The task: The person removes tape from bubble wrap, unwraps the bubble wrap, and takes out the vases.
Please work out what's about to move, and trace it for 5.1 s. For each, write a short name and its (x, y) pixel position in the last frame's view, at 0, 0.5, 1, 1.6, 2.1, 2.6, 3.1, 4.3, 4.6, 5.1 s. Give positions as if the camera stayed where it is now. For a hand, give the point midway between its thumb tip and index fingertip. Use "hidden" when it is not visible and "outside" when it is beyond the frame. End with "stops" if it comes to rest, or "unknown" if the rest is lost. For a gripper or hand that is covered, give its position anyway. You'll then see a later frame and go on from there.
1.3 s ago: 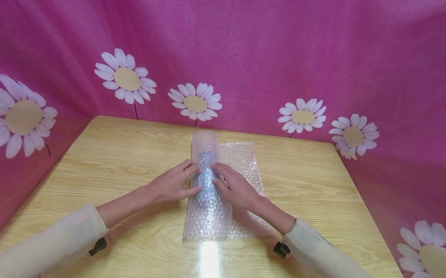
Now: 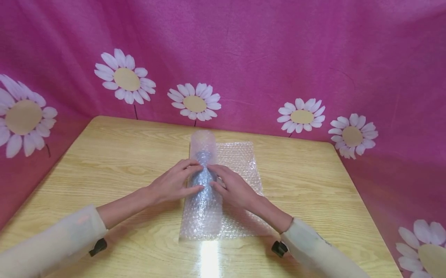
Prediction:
left hand: (207, 177) (199, 177) (199, 175) (207, 169) (211, 170) (211, 170) (210, 170) (209, 167) (207, 165) (201, 163)
right hand: (212, 172) (204, 172) (200, 172) (209, 168) (221, 168) (231, 180) (234, 191) unknown

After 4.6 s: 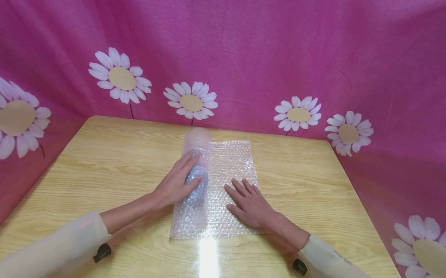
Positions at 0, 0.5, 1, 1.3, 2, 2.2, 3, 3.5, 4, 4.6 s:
clear bubble wrap sheet: (215, 188) (214, 188) (212, 187) (210, 188) (207, 187) (206, 187) (201, 186) (198, 187) stops
left hand: (204, 164) (198, 162) (189, 159) (183, 158) (169, 157) (165, 155) (156, 162) (152, 159) (150, 159) (150, 164)

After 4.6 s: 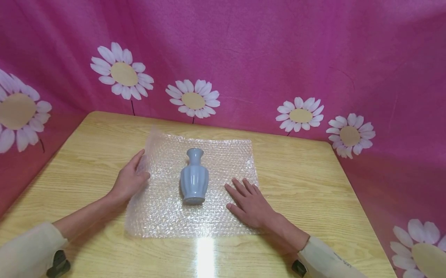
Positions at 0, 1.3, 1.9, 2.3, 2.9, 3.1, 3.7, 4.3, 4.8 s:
left hand: (150, 161) (158, 164) (164, 162) (170, 162) (179, 162) (181, 161) (191, 162) (197, 164) (200, 166)

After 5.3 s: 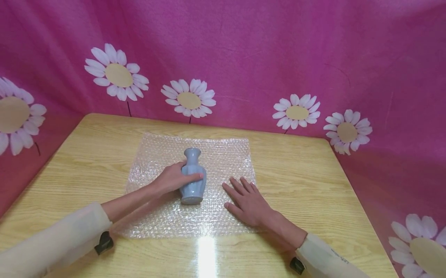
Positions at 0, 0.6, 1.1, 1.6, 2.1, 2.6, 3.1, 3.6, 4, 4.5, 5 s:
light blue ceramic vase: (192, 177) (193, 178) (193, 178) (196, 181) (195, 184) (195, 185) (194, 184) (190, 177) (184, 168) (174, 155) (163, 146)
left hand: (200, 167) (202, 172) (201, 173) (203, 177) (204, 180) (204, 181) (202, 180) (197, 173) (191, 164) (181, 152) (170, 144)

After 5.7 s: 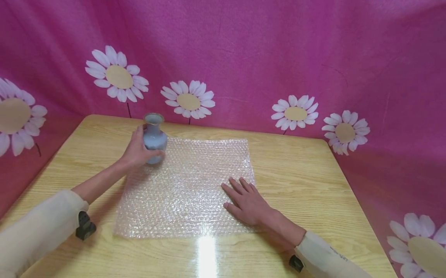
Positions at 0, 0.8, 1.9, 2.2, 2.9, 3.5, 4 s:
light blue ceramic vase: (155, 140) (144, 133) (129, 128) (127, 127) (123, 127) stops
left hand: (161, 137) (151, 131) (137, 127) (135, 126) (130, 126) stops

